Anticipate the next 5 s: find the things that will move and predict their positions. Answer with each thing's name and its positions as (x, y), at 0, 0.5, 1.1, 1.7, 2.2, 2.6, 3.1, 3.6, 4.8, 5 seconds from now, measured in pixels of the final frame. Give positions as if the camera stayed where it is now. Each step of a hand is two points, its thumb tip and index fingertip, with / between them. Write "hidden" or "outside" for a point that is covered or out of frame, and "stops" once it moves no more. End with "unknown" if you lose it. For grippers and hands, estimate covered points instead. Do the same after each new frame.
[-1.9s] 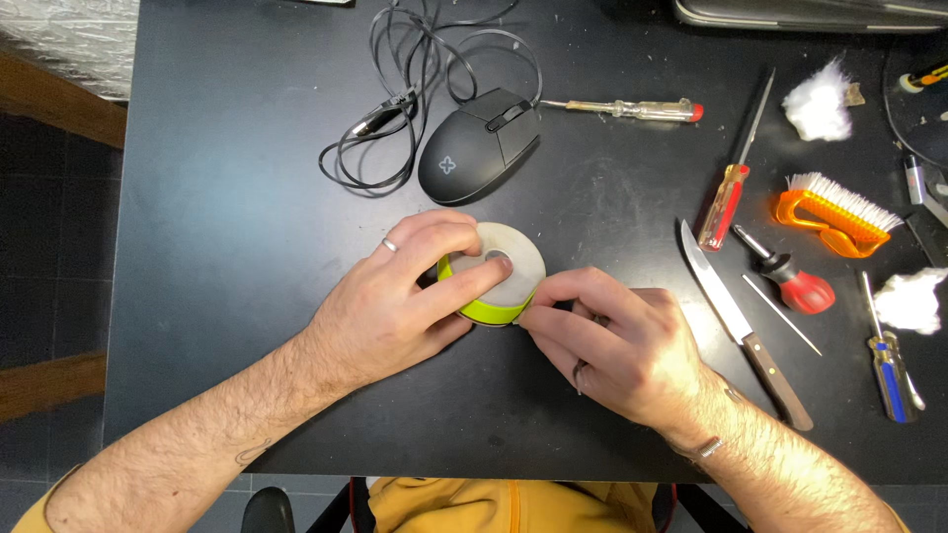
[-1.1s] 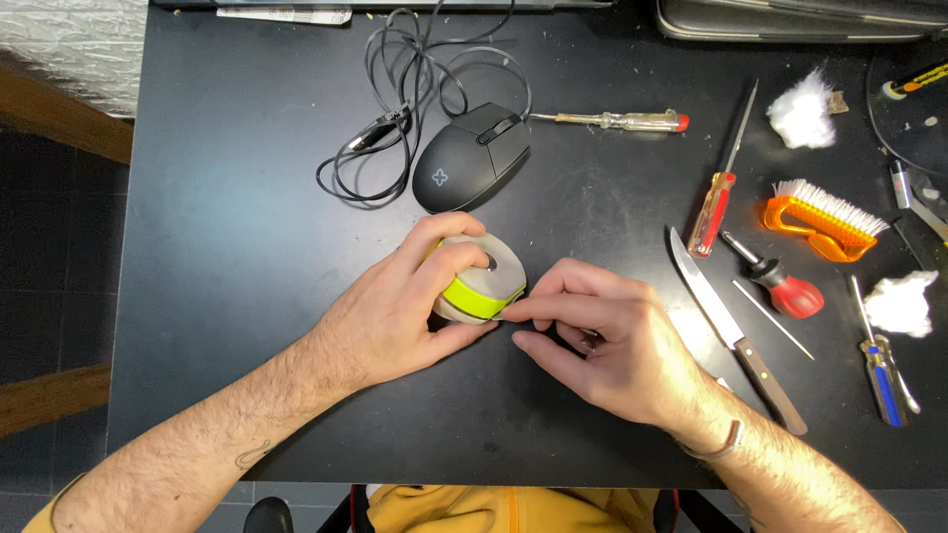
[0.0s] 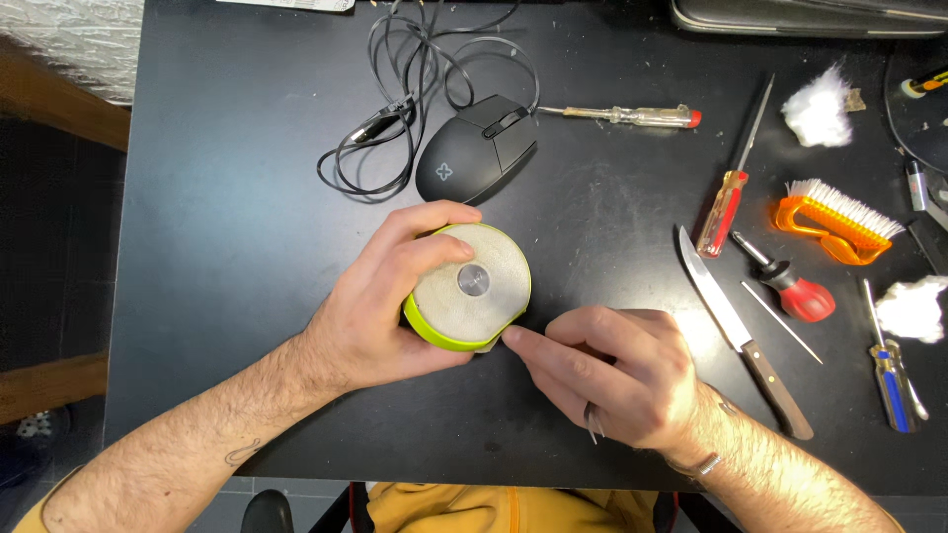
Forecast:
metal tweezers: (591, 417) (591, 424) (592, 435) (590, 398) (588, 362) (580, 364) (532, 343) (523, 341) (505, 342) (506, 339)
left hand: (493, 334)/(466, 252) (492, 345)/(477, 260) (497, 348)/(480, 266) (490, 336)/(493, 242) (488, 358)/(483, 271) (484, 343)/(477, 276) (483, 350)/(480, 279) (481, 348)/(480, 274) (482, 337)/(473, 262) (479, 346)/(478, 261)
right hand: (533, 341)/(515, 331) (528, 357)/(520, 341) (529, 362)/(523, 349) (522, 348)/(519, 336) (516, 347)/(501, 339) (512, 357)/(500, 341) (553, 331)/(522, 311) (539, 342)/(541, 333) (524, 345)/(534, 348) (523, 353)/(529, 350)

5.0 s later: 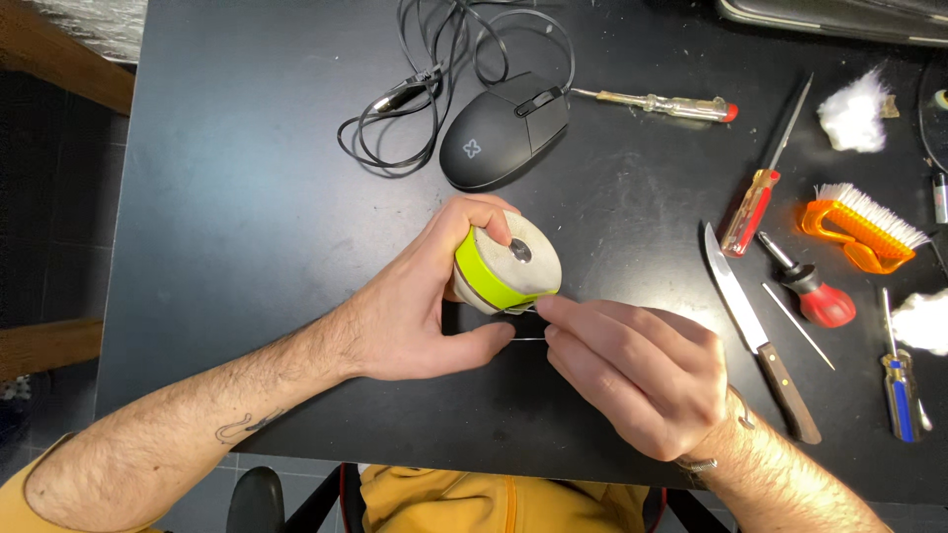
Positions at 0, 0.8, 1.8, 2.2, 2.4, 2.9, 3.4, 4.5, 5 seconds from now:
white and lime-green round speaker: (505, 262) (510, 270) (512, 280) (512, 286) (511, 287) (510, 287) (510, 287) (508, 297) (508, 300)
metal tweezers: (536, 326) (541, 331) (537, 340) (533, 347) (532, 350) (530, 356) (531, 358) (526, 362) (525, 368)
left hand: (500, 333)/(508, 244) (514, 327)/(510, 247) (513, 337)/(518, 264) (513, 338)/(520, 268) (513, 338)/(520, 271) (511, 338)/(517, 266) (512, 339)/(520, 266) (505, 345)/(522, 272) (496, 346)/(520, 277)
right hand: (555, 342)/(559, 339) (579, 353)/(562, 338) (555, 348)/(560, 342) (560, 353)/(559, 352) (576, 369)/(552, 351) (571, 370)/(550, 359) (573, 383)/(548, 365) (562, 382)/(547, 371) (563, 388)/(546, 374)

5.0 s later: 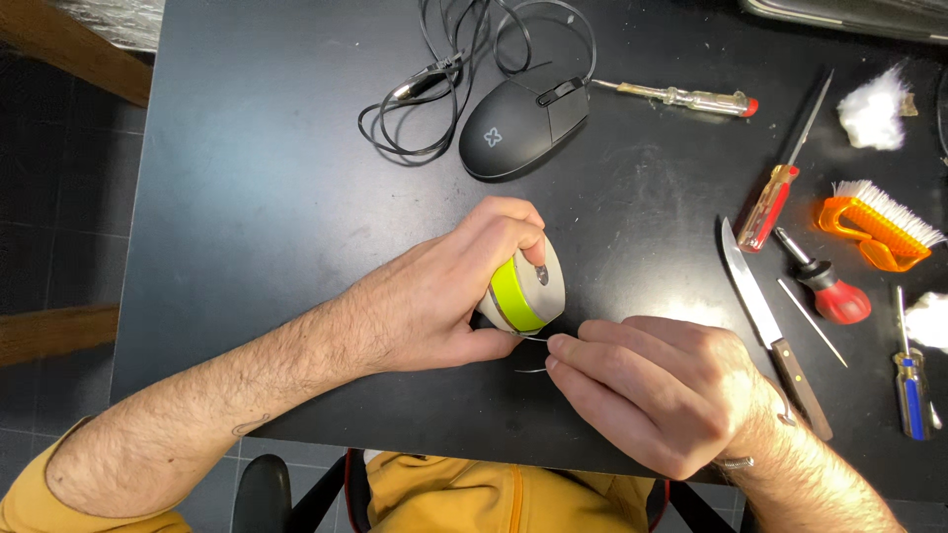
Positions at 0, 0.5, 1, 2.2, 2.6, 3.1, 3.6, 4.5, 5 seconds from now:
white and lime-green round speaker: (521, 289) (520, 288) (516, 294) (514, 278) (510, 269) (513, 264) (512, 280) (520, 284) (520, 288)
metal tweezers: (539, 355) (541, 349) (535, 357) (581, 314) (590, 298) (587, 300) (592, 323) (576, 327) (574, 329)
left hand: (508, 335)/(535, 266) (517, 338)/(535, 261) (501, 333)/(524, 268) (529, 327)/(539, 246) (526, 309)/(534, 226) (523, 301)/(548, 216) (524, 326)/(559, 236) (534, 336)/(553, 238) (535, 340)/(553, 240)
right hand: (578, 376)/(560, 362) (583, 374)/(564, 359) (573, 379)/(557, 367) (599, 309)/(609, 324) (630, 284)/(612, 291) (603, 289)/(605, 299) (577, 321)/(608, 316) (577, 328)/(602, 336) (572, 334)/(606, 340)

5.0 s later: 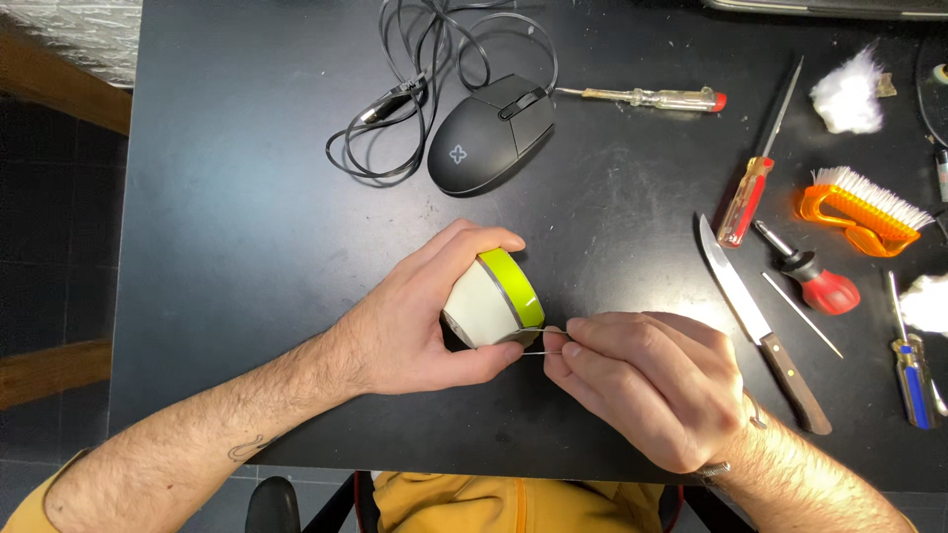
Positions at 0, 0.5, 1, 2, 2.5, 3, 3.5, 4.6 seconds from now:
metal tweezers: (545, 339) (541, 344) (534, 357) (538, 358) (542, 344) (542, 346) (538, 364) (527, 367)
left hand: (513, 350)/(523, 249) (509, 352)/(526, 252) (510, 360)/(534, 260) (514, 359)/(535, 257) (513, 354)/(529, 251) (515, 358)/(529, 254) (518, 364)/(541, 266) (504, 358)/(518, 261)
right hand: (544, 343)/(576, 348) (541, 346)/(572, 353) (537, 361)/(567, 361) (548, 365)/(562, 358) (543, 350)/(572, 351) (546, 350)/(573, 353) (562, 382)/(559, 362) (560, 403)/(565, 384)

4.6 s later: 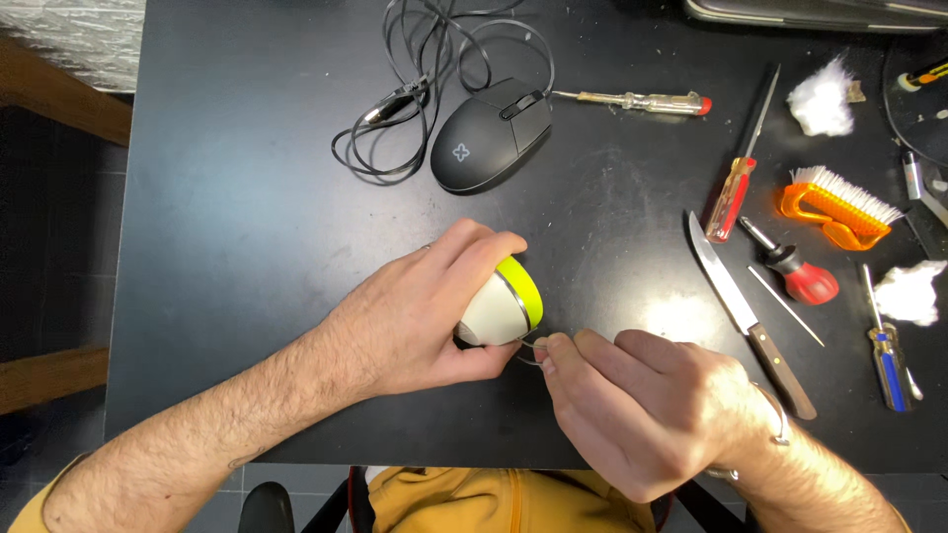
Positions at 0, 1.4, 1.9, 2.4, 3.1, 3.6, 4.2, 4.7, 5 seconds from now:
right hand: (564, 386)/(567, 370) (540, 332)/(560, 326) (581, 360)/(558, 333) (561, 372)/(553, 345) (565, 380)/(557, 352) (572, 370)/(555, 336) (577, 360)/(563, 332) (572, 368)/(565, 341) (574, 372)/(565, 342)

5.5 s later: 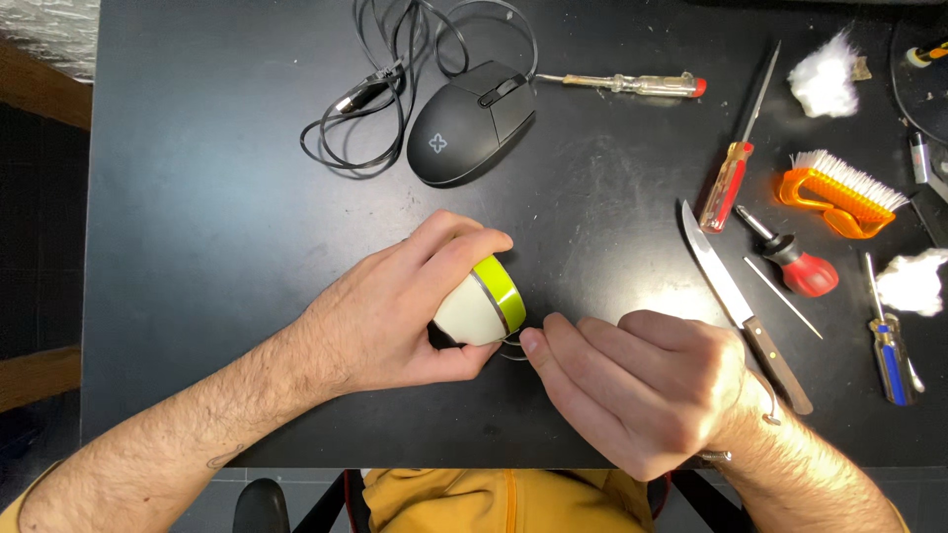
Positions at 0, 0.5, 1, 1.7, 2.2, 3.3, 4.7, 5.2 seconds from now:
white and lime-green round speaker: (478, 302) (479, 305) (479, 305) (476, 296) (477, 290) (470, 284) (474, 289) (475, 293)
metal tweezers: (517, 351) (516, 357) (520, 351) (519, 341) (523, 331) (533, 316) (522, 330) (522, 340)
right hand: (549, 364)/(545, 341) (549, 374)/(543, 346) (557, 370)/(546, 342) (561, 349)/(543, 325) (545, 330)/(543, 311) (563, 309)/(560, 308) (540, 323)/(544, 315) (552, 337)/(540, 324)

